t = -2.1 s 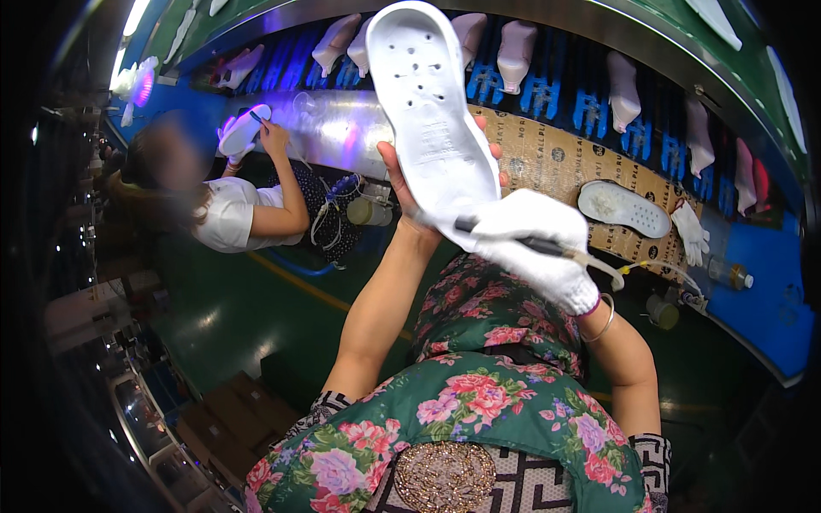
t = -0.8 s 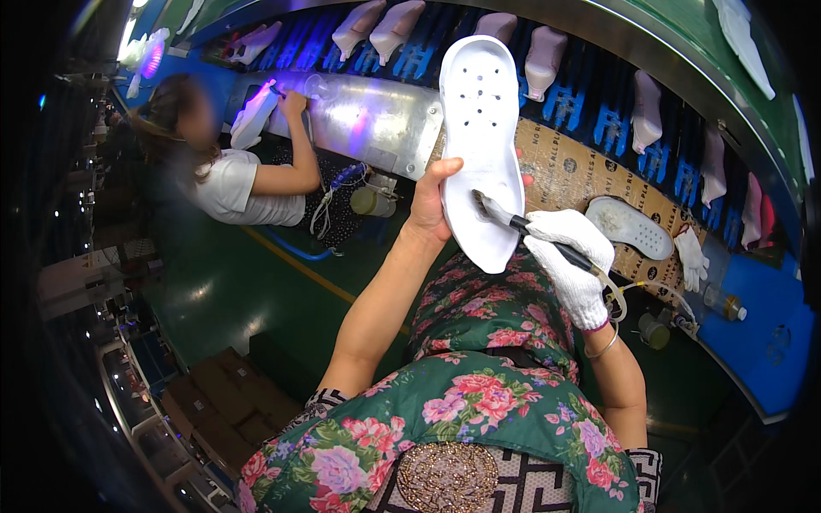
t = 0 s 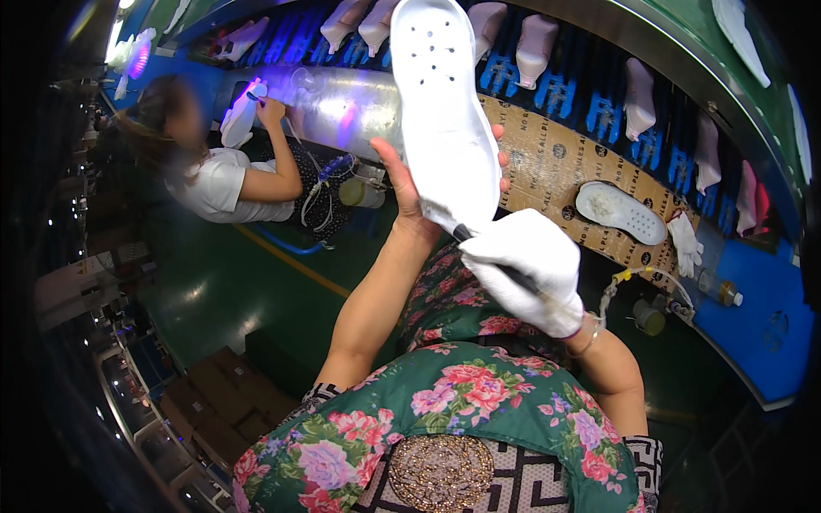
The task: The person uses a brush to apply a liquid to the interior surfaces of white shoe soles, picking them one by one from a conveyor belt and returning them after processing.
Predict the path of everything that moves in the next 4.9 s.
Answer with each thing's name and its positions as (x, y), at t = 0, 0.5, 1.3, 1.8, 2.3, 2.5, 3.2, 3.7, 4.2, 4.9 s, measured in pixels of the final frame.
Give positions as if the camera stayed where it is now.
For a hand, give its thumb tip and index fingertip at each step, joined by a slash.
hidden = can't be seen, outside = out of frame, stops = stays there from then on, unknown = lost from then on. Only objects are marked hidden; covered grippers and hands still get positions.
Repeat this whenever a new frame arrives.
black-handled brush with feed tube: (494, 260) (511, 241) (465, 278) (472, 238) (501, 198) (523, 119) (543, 164) (526, 162) (505, 157) (504, 154)
white shoe sole: (445, 115) (437, 108) (521, 125) (492, 115) (459, 131) (463, 155) outside outside outside outside
left hand: (360, 141)/(475, 106) (333, 129)/(470, 95) (343, 110)/(492, 105) (340, 103)/(486, 91) (360, 127)/(469, 118) (382, 147)/(486, 150) outside outside outside outside
right hand: (481, 259)/(476, 242) (487, 252)/(484, 234) (464, 293)/(450, 280) (463, 263)/(456, 249) (493, 208)/(490, 191) (516, 141)/(509, 127) (555, 173)/(559, 161) (532, 166)/(535, 155) (508, 162)/(511, 151) (505, 156)/(507, 147)

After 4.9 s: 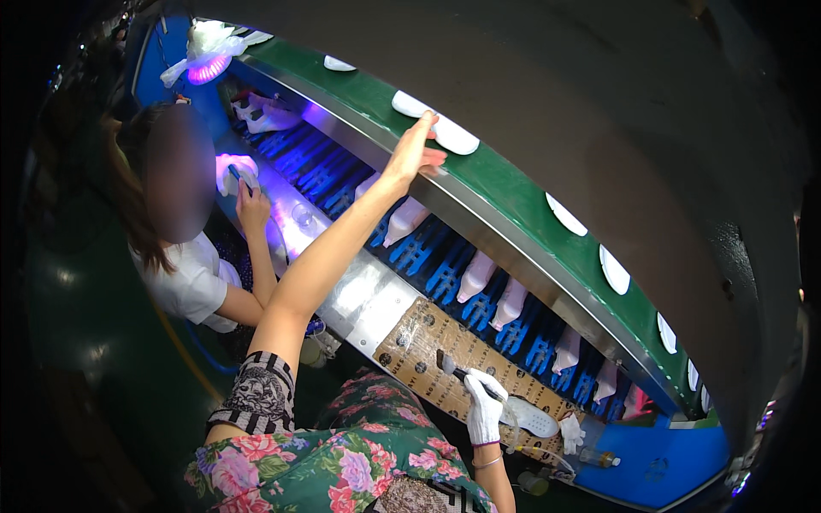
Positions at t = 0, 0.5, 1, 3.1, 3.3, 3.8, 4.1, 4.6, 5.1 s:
black-handled brush with feed tube: (467, 377) (466, 374) (460, 374) (479, 377) (475, 383) (483, 393) (497, 389) (484, 399) (471, 392)
white shoe sole: (412, 105) (412, 105) (360, 107) (433, 389) (429, 370) (431, 374) (447, 385) (435, 387) (419, 375)
left hand: (424, 113)/(432, 123) (403, 93)/(405, 101) (326, 120)/(311, 130) (426, 391)/(449, 379) (406, 359)/(454, 366) (376, 358)/(458, 378) (397, 363)/(473, 373) (399, 375)/(449, 369) (384, 364)/(431, 355)
right hand: (468, 379)/(470, 372) (467, 376)/(469, 370) (460, 376)/(462, 369) (495, 379)/(491, 366) (487, 390)/(486, 377) (478, 400)/(483, 388) (488, 394)/(498, 386) (475, 404)/(481, 395) (459, 403)/(462, 396)

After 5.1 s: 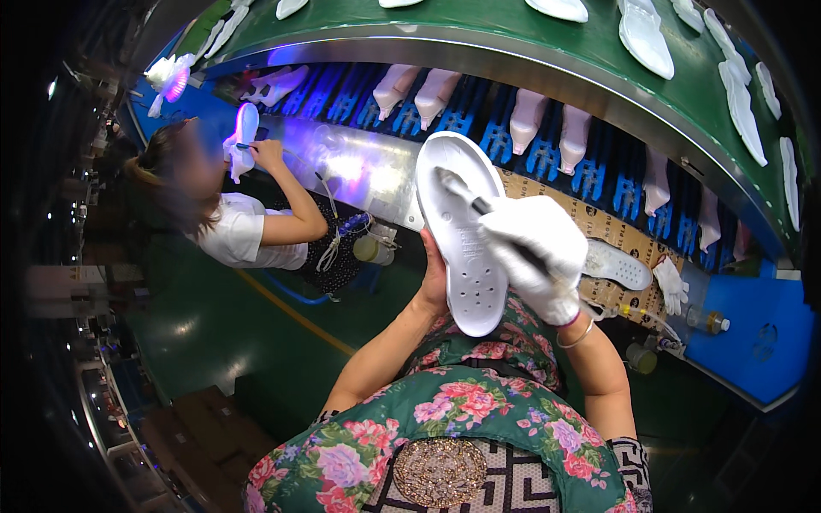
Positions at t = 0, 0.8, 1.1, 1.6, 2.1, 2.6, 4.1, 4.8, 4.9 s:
black-handled brush with feed tube: (500, 224) (457, 262) (464, 262) (453, 300) (456, 295) (473, 294) (503, 224) (486, 249) (488, 248)
white shoe sole: (464, 233) (417, 200) (403, 197) (399, 189) (425, 181) (469, 202) (472, 222) (450, 222) (452, 224)
left hand: (415, 226)/(479, 211) (368, 213)/(462, 207) (358, 209)/(456, 204) (349, 194)/(440, 183) (365, 178)/(454, 179) (435, 172)/(477, 188) (461, 214)/(487, 206) (403, 235)/(465, 199) (396, 229)/(467, 198)
right hand: (494, 245)/(485, 230) (456, 281)/(443, 268) (461, 283)/(449, 271) (444, 304)/(435, 297) (448, 302)/(442, 294) (456, 300)/(445, 290) (500, 233)/(498, 223) (480, 256)/(475, 245) (481, 258)/(475, 241)

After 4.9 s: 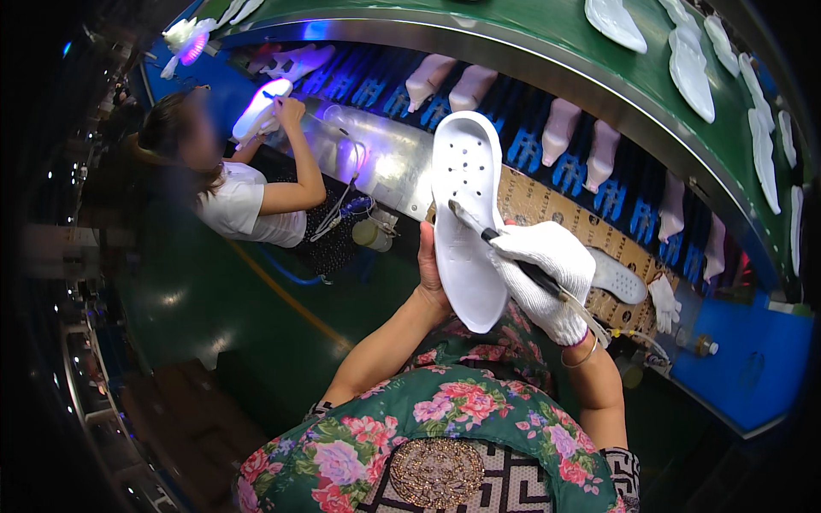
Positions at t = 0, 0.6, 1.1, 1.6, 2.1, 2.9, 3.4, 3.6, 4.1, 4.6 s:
black-handled brush with feed tube: (511, 253) (506, 242) (490, 239) (502, 221) (484, 266) (479, 281) (484, 271) (467, 295) (466, 293) (472, 278)
white shoe sole: (470, 222) (490, 231) (467, 212) (459, 185) (453, 167) (458, 169) (499, 173) (507, 175) (515, 185) (493, 163)
left hand: (412, 220)/(486, 196) (451, 242)/(504, 223) (420, 218)/(492, 202) (405, 193)/(473, 165) (394, 183)/(484, 168) (401, 160)/(490, 166) (429, 146)/(512, 166) (438, 144)/(513, 164) (452, 150)/(523, 177) (425, 143)/(496, 142)
right hand: (501, 262)/(500, 244) (500, 259)/(495, 232) (485, 251)/(489, 230) (493, 241)/(490, 219) (474, 267)/(467, 253) (475, 285)/(472, 271) (472, 289)/(466, 275) (463, 310)/(452, 297) (464, 302)/(455, 290) (465, 288)/(460, 276)

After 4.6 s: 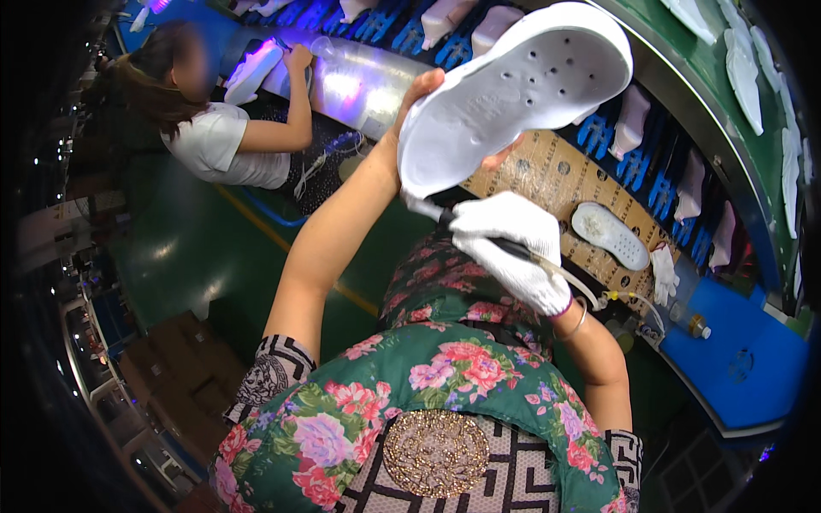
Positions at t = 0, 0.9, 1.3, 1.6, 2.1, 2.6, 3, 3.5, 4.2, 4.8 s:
black-handled brush with feed tube: (477, 232) (486, 203) (562, 185) (534, 175) (511, 161) (508, 158) (496, 155) (542, 143) (522, 177) (537, 150)
white shoe sole: (511, 103) (452, 162) (361, 64) outside outside outside stops
white shoe sole: hidden outside outside outside outside outside outside (288, 98) (474, 219) (482, 184)
left hand: (430, 73)/(513, 80) (413, 141)/(469, 143) (310, 85)/(418, 44) outside outside outside outside (201, 99)/(204, 80) (442, 174)/(510, 202) (415, 157)/(516, 166)
right hand: (468, 243)/(464, 229) (487, 212)/(485, 198) (573, 191)/(576, 176) (546, 180)/(550, 166) (519, 164)/(523, 152) (514, 159)/(518, 149) (503, 155)/(504, 145) (556, 150)/(558, 135) (531, 193)/(538, 172) (529, 162)/(537, 145)

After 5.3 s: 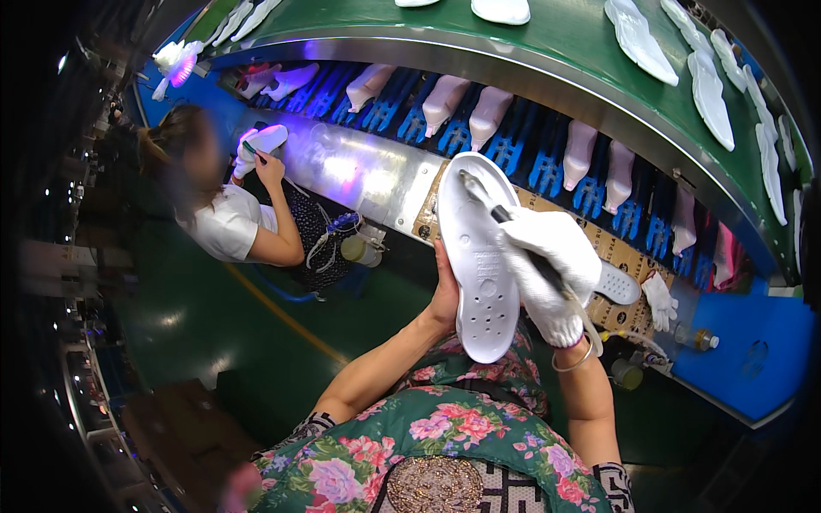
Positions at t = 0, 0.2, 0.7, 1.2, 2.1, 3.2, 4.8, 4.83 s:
black-handled brush with feed tube: (513, 231) (471, 269) (485, 254) (462, 292) (472, 286) (446, 318) (494, 269) (492, 267)
white shoe sole: (481, 256) (460, 249) (442, 235) (422, 213) (405, 196) (472, 223) (458, 249) (459, 247)
left hand: (432, 235)/(492, 226) (414, 236)/(477, 228) (389, 227)/(458, 218) (369, 208)/(466, 216) (349, 192)/(450, 200) (445, 173)/(489, 201) (414, 221)/(460, 217) (407, 218)/(458, 214)
right hand: (501, 257)/(500, 236) (475, 280)/(470, 264) (474, 278)/(467, 259) (462, 297)/(454, 287) (461, 299)/(455, 288) (442, 329)/(435, 321) (482, 277)/(483, 265) (481, 279)/(482, 266)

